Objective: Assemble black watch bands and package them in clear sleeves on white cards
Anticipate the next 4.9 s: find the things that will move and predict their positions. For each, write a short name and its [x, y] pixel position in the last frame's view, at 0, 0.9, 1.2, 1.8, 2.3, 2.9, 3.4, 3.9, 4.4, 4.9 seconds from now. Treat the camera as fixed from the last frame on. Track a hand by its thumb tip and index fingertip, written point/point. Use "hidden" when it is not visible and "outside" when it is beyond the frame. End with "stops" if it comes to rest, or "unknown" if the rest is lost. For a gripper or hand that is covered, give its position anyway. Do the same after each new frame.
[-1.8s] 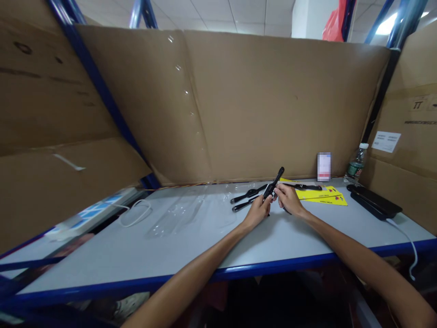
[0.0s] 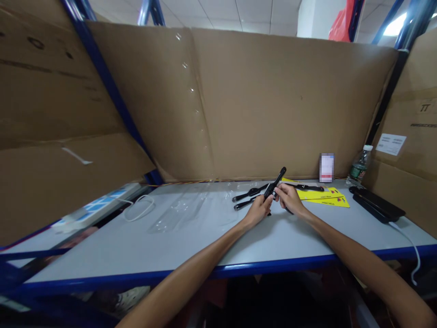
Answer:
black watch with strap: [270, 189] [269, 188] [268, 189] [269, 189] [270, 188] [270, 190] [271, 190] [259, 184] [265, 185] [256, 183]
left hand: [276, 195]/[268, 204] [275, 193]/[267, 203] [275, 193]/[267, 203] [276, 193]/[268, 204] [276, 193]/[268, 203] [277, 198]/[268, 203] [278, 205]/[271, 205] [267, 189]/[266, 192] [272, 194]/[269, 195] [266, 187]/[267, 185]
right hand: [274, 187]/[277, 195] [277, 188]/[275, 185] [274, 195]/[269, 190] [273, 195]/[271, 190] [273, 194]/[274, 193] [273, 194]/[277, 195] [273, 195]/[276, 197] [277, 188]/[281, 197] [275, 192]/[276, 198] [263, 203]/[264, 205]

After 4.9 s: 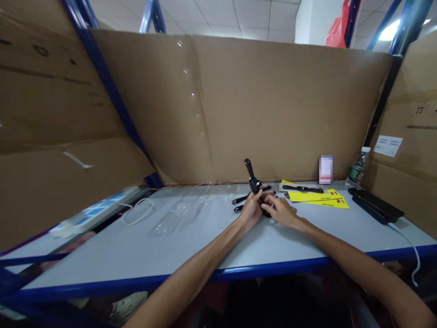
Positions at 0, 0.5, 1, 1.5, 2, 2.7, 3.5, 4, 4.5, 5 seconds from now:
black watch with strap: [255, 185] [282, 188] [304, 191] [307, 194] [311, 192] stops
black watch with strap: [247, 197] [247, 197] [247, 197] [257, 194] [256, 194] [254, 195] [254, 189] [253, 186] [265, 195] [280, 202]
small gray square plate: hidden hidden [290, 211] [290, 211] [290, 211] [290, 211] [290, 212] [293, 206] [293, 188] [289, 186]
left hand: [265, 189]/[267, 187] [275, 197]/[273, 188] [257, 189]/[263, 186] [256, 203]/[256, 201] [259, 200]/[257, 199] [251, 193]/[249, 192] unknown

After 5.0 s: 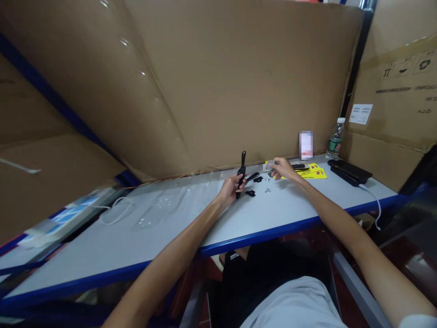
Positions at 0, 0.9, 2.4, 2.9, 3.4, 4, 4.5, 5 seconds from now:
black watch with strap: [241, 173] [245, 175] [254, 179] [257, 182] [255, 179] [249, 174] [252, 176] [246, 175]
small gray square plate: [270, 165] [271, 167] [263, 166] [259, 165] [260, 167] [255, 175] [253, 176] [245, 174]
left hand: [244, 177]/[246, 176] [245, 179]/[251, 175] [256, 178]/[256, 181] [256, 176]/[258, 185] [253, 173]/[256, 181] [251, 174]/[249, 177] [254, 177]/[252, 180] [248, 178]/[245, 179]
right hand: [268, 166]/[272, 167] [267, 169]/[275, 172] [260, 166]/[267, 170] [261, 168]/[263, 170] [263, 165]/[266, 168] [256, 176]/[260, 176] [254, 180]/[258, 180] [274, 163]/[273, 165]

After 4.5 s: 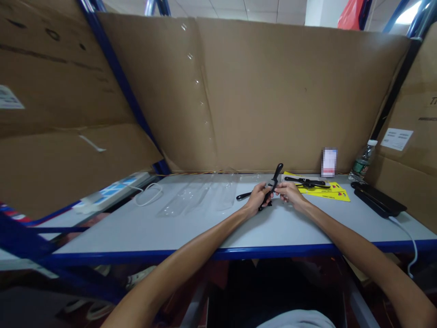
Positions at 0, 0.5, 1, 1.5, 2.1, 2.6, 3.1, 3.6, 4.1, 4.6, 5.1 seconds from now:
black watch with strap: [272, 186] [266, 184] [269, 185] [260, 183] [264, 183] [274, 196] [273, 191] [272, 190] [276, 196] stops
small gray square plate: [272, 186] [265, 182] [268, 184] [260, 181] [264, 182] hidden hidden hidden hidden hidden hidden
small black clip piece: [269, 203] [269, 203] [269, 203] [268, 202] [276, 193] [278, 188] [280, 182] hidden hidden hidden hidden
left hand: [274, 188]/[272, 190] [268, 187]/[264, 188] [271, 188]/[267, 189] [262, 185]/[260, 185] [267, 185]/[263, 186] [276, 196]/[274, 196] [275, 193]/[271, 195] [272, 193]/[269, 193] [276, 198]/[273, 198] [276, 200]/[274, 201] [273, 196]/[275, 198]
right hand: [273, 190]/[277, 191] [295, 176]/[294, 178] [285, 205]/[282, 204] [268, 200]/[270, 199] [275, 193]/[277, 192] [279, 187]/[280, 186] [282, 184]/[280, 184] [287, 196]/[287, 197] [280, 185]/[278, 188] [275, 192]/[274, 193] [278, 191]/[276, 194]

